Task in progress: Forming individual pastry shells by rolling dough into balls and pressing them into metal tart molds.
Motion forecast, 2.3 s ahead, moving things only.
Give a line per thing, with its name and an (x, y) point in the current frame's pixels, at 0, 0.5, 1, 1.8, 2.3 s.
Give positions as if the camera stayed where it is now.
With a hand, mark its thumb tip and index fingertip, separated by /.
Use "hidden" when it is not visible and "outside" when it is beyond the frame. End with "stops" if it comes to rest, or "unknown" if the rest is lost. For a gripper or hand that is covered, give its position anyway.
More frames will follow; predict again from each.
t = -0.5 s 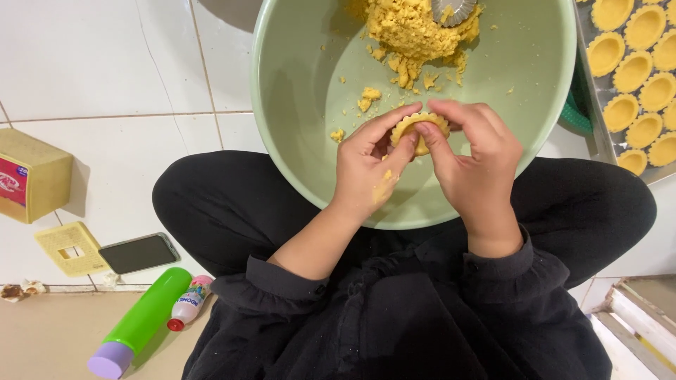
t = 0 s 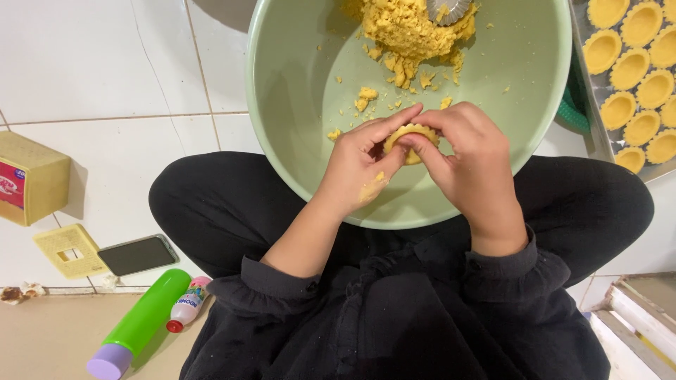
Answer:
fluted tart mold lined with yellow dough: (411, 142) (394, 126) (406, 146) (394, 166) (388, 157)
left hand: (405, 153)/(417, 111) (394, 122)/(396, 104) (371, 106)/(427, 95) (363, 127)/(404, 134) (355, 118)/(411, 141)
right hand: (407, 140)/(416, 121) (382, 174)/(420, 90) (473, 161)/(470, 96) (385, 162)/(382, 142) (381, 153)/(457, 91)

